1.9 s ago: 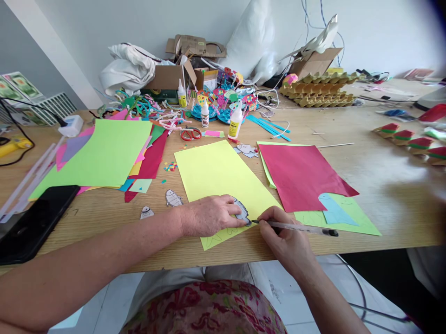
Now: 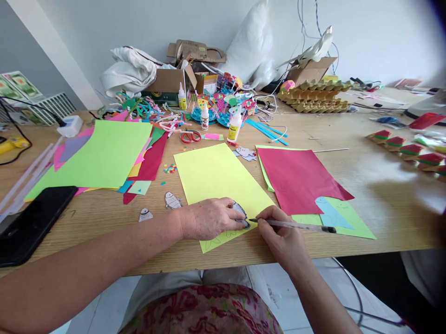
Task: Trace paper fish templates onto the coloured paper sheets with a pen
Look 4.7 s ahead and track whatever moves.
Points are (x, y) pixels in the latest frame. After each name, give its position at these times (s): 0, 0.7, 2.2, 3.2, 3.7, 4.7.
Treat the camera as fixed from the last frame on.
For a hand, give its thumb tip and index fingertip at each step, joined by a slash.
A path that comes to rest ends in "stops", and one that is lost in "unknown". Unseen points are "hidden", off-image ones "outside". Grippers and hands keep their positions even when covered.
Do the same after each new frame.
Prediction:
clear pen with black cap: (293, 225) (288, 224) (284, 218) (281, 216) (280, 213) (273, 206)
right hand: (259, 218)/(258, 223) (258, 218)/(257, 223) (257, 213)/(255, 218) (254, 211)/(253, 216) (255, 210)/(253, 214) (249, 205)/(248, 208)

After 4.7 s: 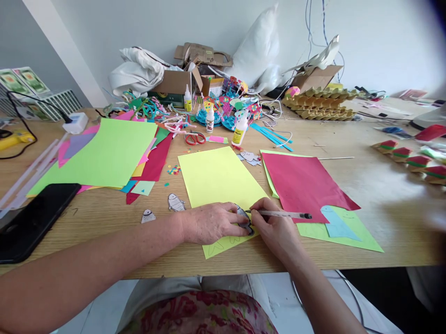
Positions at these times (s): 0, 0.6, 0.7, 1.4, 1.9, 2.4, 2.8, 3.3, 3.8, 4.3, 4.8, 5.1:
clear pen with black cap: (279, 213) (275, 207) (275, 207) (266, 199) (266, 198) (266, 198) (265, 199) stops
right hand: (254, 210)/(253, 214) (250, 208)/(250, 211) (250, 208)/(250, 211) (245, 204)/(245, 206) stops

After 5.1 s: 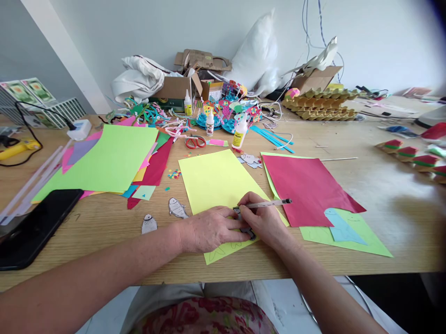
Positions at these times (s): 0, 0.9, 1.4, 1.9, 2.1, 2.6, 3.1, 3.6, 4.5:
clear pen with black cap: (263, 204) (273, 222) (274, 225) (276, 228) (290, 220) (267, 212) stops
left hand: (237, 238)/(249, 238) (228, 222)/(245, 227) (226, 197)/(237, 206) (227, 202)/(238, 212) (227, 202)/(238, 211) (226, 202)/(236, 210) (227, 202)/(236, 210) (227, 202)/(235, 210) (233, 211)/(235, 211)
right hand: (242, 209)/(243, 211) (250, 211)/(248, 211) (251, 212)/(248, 213) (251, 212)/(249, 214) (251, 211)/(250, 213) (240, 211)/(240, 214) (241, 212)/(239, 214) (241, 214)/(239, 216) (242, 216)/(240, 218)

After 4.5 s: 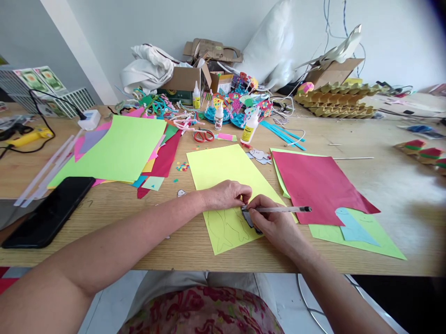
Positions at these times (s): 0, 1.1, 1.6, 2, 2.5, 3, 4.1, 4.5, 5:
clear pen with black cap: (278, 210) (279, 212) (279, 212) (280, 214) (283, 216) (287, 220) (293, 228) stops
right hand: (251, 211)/(249, 212) (252, 214)/(250, 215) (253, 214)/(251, 217) (254, 216)/(252, 219) (255, 219)/(254, 221) (257, 221)/(256, 223) (260, 227)/(260, 230) stops

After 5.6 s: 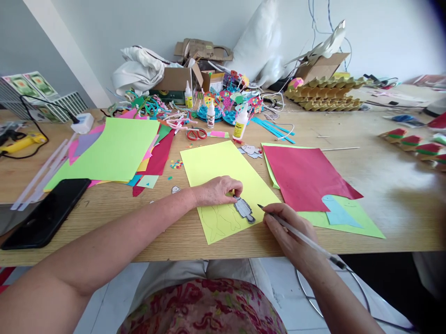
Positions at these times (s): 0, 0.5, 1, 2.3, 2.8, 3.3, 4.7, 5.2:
clear pen with black cap: (300, 236) (287, 235) (292, 234) (277, 233) (274, 235) (273, 235) (272, 234) (268, 236)
dark-edged paper fish template: (244, 209) (242, 208) (234, 188) (243, 203) (245, 208) stops
left hand: (236, 201)/(235, 200) (235, 208)/(242, 203) (228, 183)/(232, 180) (237, 196)/(247, 197) (239, 199)/(248, 202) (236, 202)/(247, 207) (225, 199)/(243, 210) (227, 203)/(241, 210)
right hand: (266, 214)/(263, 213) (265, 213)/(259, 209) (267, 212)/(263, 208) (259, 218)/(253, 210) (256, 218)/(251, 212) stops

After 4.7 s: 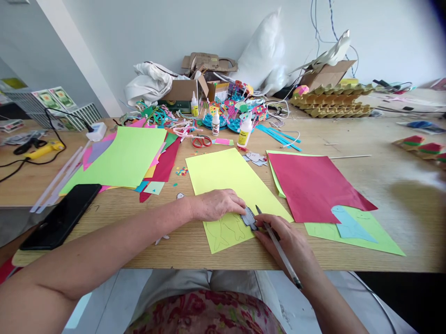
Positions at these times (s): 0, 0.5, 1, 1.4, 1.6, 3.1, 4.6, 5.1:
clear pen with black cap: (278, 246) (274, 247) (275, 246) (275, 247) (274, 247) (273, 243) (296, 242) (301, 239)
left hand: (230, 208)/(248, 219) (232, 211)/(246, 219) (234, 212)/(248, 222) (229, 193)/(245, 197) (231, 200)/(249, 208) (236, 226)/(247, 220) (240, 223)/(248, 227) (239, 222)/(245, 229)
right hand: (259, 228)/(254, 223) (259, 228)/(254, 222) (259, 228)/(255, 223) (259, 229)/(255, 223) (259, 229)/(256, 222) (257, 222)/(247, 217) (267, 220)/(257, 218) (265, 229)/(266, 234)

